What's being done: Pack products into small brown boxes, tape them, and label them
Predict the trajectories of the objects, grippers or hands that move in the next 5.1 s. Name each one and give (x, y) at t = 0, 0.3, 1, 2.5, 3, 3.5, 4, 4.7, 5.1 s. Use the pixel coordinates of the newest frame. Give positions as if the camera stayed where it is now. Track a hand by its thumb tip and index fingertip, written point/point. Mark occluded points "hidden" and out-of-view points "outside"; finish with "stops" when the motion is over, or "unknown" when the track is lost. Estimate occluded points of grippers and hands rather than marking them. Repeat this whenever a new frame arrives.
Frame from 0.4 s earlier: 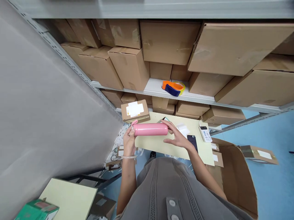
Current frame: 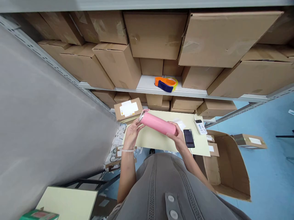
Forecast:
pink thermos bottle: (158, 124) (161, 117) (159, 113) (154, 129) (164, 124) (167, 113) (180, 129) (200, 147) (194, 143)
green and white product box: (166, 134) (166, 134) (166, 134) (166, 134) (166, 134) (166, 134) (166, 134) (168, 129) (164, 127)
left hand: (136, 123)/(142, 118) (150, 131)/(158, 117) (159, 127)/(152, 112) (149, 115)/(149, 114) (149, 114)/(151, 117) (155, 111)/(150, 110) (175, 131)/(168, 122) (173, 139)/(178, 138) (168, 133)/(175, 130)
right hand: (167, 133)/(169, 123) (167, 125)/(157, 128) (181, 106)/(178, 99) (166, 136)/(157, 146) (182, 128)/(175, 144) (193, 121)/(185, 129) (198, 135)/(195, 133) (212, 158)/(211, 158) (205, 151)/(205, 151)

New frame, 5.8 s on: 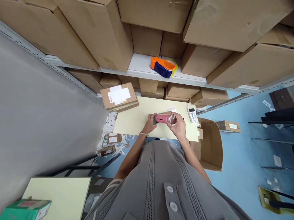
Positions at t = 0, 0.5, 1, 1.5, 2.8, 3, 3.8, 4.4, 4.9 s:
pink thermos bottle: (165, 119) (156, 119) (155, 119) (155, 119) hidden hidden hidden hidden hidden
green and white product box: (155, 119) (153, 121) (154, 121) (155, 121) (155, 120) (155, 118) (144, 109) stops
left hand: (155, 125)/(157, 115) (155, 126)/(155, 117) (154, 126)/(154, 117) (155, 126)/(154, 116) (152, 120)/(153, 117) (153, 120)/(152, 116) (139, 110)/(138, 107) (114, 123)/(107, 120) outside
right hand: (167, 122)/(171, 114) (155, 121)/(158, 113) (163, 121)/(163, 116) (170, 111)/(163, 112) (157, 115)/(160, 111) (157, 114)/(155, 115) (144, 104)/(145, 103) (151, 107)/(154, 101) (142, 137)/(140, 124)

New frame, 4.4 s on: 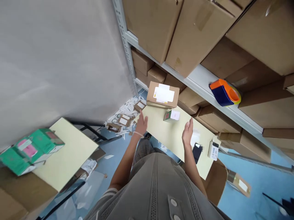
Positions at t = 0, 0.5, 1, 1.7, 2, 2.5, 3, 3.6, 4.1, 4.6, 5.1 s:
left hand: (147, 116)/(142, 109) (85, 204)/(66, 204) outside outside unknown
right hand: (189, 123)/(192, 118) (170, 148)/(173, 133) (104, 201)/(102, 178) outside outside outside outside outside outside outside outside

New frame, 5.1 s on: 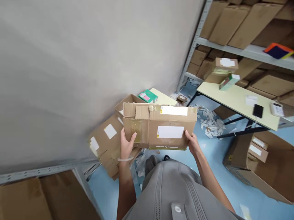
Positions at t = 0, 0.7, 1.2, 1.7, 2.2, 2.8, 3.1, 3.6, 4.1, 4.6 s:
brown shipping box with white labels: (159, 126) (221, 117) (255, 100) (259, 93) (251, 90) (255, 86) (255, 85) (256, 86) (254, 87) (255, 82)
left hand: (135, 132)/(127, 125) (209, 107)/(201, 98) (239, 95)/(238, 86) (245, 94)/(244, 91) (240, 90)/(236, 85) (246, 83)/(236, 83) (243, 79)/(238, 82) (246, 84)/(239, 84) (242, 85)/(233, 89) (243, 84)/(234, 83)
right hand: (186, 131)/(181, 130) (245, 125)/(238, 125) (272, 106)/(272, 108) (268, 100)/(274, 98) (259, 96)/(259, 95) (277, 88)/(274, 90) (280, 88)/(273, 91) (282, 86)/(273, 87) (276, 85)/(275, 88) (278, 86)/(269, 87)

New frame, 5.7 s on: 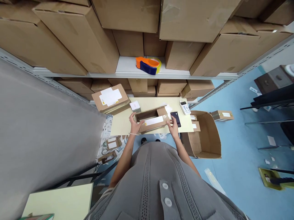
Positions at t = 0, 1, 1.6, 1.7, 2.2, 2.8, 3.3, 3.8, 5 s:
brown shipping box with white labels: (152, 120) (149, 120) (148, 120) (148, 121) (148, 122) (148, 127) (148, 127) (148, 127) hidden
orange and blue tape dispenser: (148, 65) (146, 66) (159, 73) (164, 89) (163, 113) (162, 113) (155, 116) (157, 116) (155, 119)
left hand: (144, 120)/(136, 113) (139, 120)/(139, 119) (138, 120)/(138, 118) (138, 120)/(138, 118) (139, 116)/(140, 115) unknown
right hand: (168, 121)/(171, 116) (147, 62)/(150, 61) (166, 59)/(163, 74) (165, 73)/(165, 87) (164, 102)/(171, 110) (162, 103)/(170, 112) (154, 106)/(160, 115) (155, 108)/(164, 114) (155, 111)/(162, 119)

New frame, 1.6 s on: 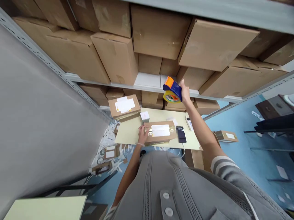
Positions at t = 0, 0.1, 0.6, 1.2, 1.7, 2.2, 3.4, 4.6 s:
brown shipping box with white labels: (159, 131) (159, 132) (161, 133) (161, 138) (161, 138) (161, 138) hidden (160, 139)
orange and blue tape dispenser: (173, 90) (176, 105) (172, 126) (171, 127) (164, 128) (166, 129) (164, 132) (182, 135)
right hand: (182, 80)/(177, 92) (181, 91)/(178, 103) (176, 116)/(182, 125) (174, 117)/(180, 126) (166, 119)/(170, 128) (167, 120)/(175, 128) (166, 123)/(171, 132) (182, 129)/(187, 133)

